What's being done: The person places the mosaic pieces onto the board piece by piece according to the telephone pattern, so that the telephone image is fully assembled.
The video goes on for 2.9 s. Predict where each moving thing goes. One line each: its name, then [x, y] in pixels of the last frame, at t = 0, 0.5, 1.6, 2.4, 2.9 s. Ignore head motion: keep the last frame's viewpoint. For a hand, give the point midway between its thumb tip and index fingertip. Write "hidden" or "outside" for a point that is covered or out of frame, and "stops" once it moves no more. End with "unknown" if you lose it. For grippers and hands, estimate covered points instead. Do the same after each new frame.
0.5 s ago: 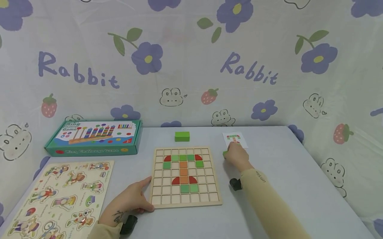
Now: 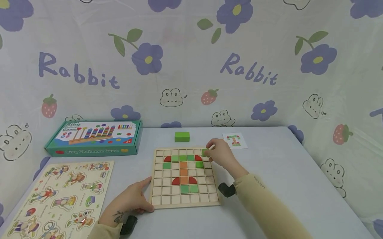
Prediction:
green square mosaic tile: [205, 152] [181, 187] [174, 191] stops
right hand: [207, 148] [184, 175] [179, 181] stops

